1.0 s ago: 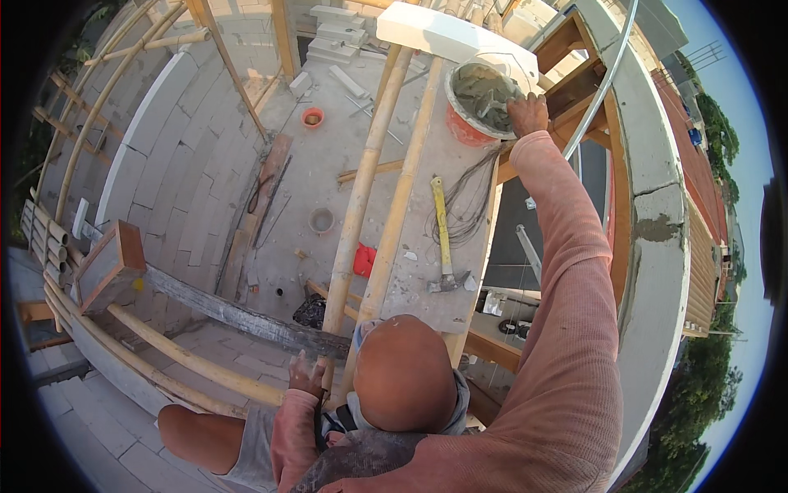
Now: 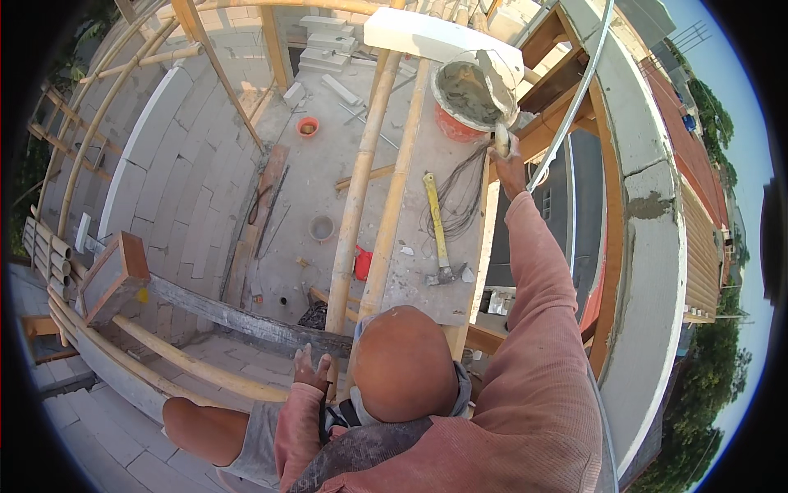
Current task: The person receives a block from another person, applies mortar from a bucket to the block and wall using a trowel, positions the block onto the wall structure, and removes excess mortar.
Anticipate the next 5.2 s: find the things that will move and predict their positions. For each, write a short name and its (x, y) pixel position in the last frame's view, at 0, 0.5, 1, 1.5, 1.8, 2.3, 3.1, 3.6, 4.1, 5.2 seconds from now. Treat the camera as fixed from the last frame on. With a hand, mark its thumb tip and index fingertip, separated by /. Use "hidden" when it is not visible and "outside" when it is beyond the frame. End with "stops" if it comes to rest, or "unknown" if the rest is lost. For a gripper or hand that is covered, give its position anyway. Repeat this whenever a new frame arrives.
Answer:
wooden-handled metal trowel: (504, 104) (616, 183) (642, 211) (637, 210) (627, 203) (643, 195) (643, 211) (672, 207) (679, 187) (673, 220)
left hand: (326, 361)/(306, 347) (339, 348)/(320, 331) (346, 340)/(327, 322) stops
right hand: (488, 148)/(500, 131) (574, 210)/(588, 203) (632, 223)/(628, 227) (628, 230)/(623, 237) (616, 218)/(614, 226) (630, 214)/(627, 221) (646, 232)/(639, 236) (669, 225)/(664, 224) (650, 226)/(661, 224) (651, 262)/(667, 252)

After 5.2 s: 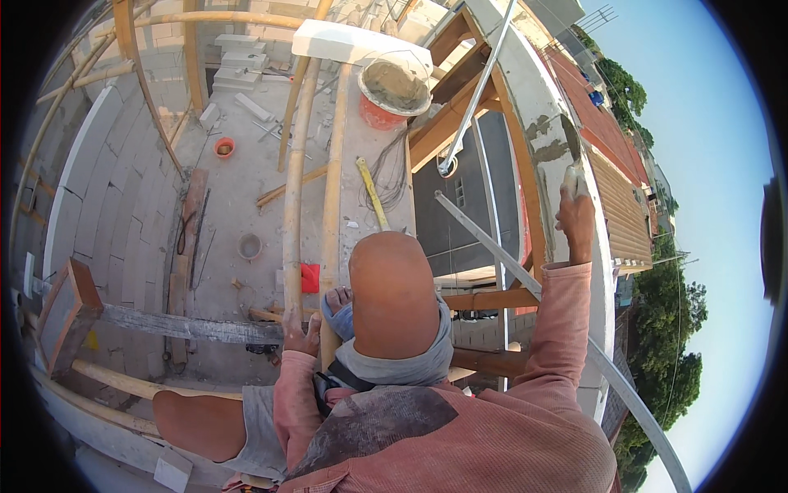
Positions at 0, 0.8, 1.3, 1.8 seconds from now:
wooden-handled metal trowel: (575, 153) (543, 146) (548, 168) (562, 163)
right hand: (564, 186)/(576, 178) (548, 154)/(543, 159) (553, 173)/(548, 179) (560, 191)/(558, 189)

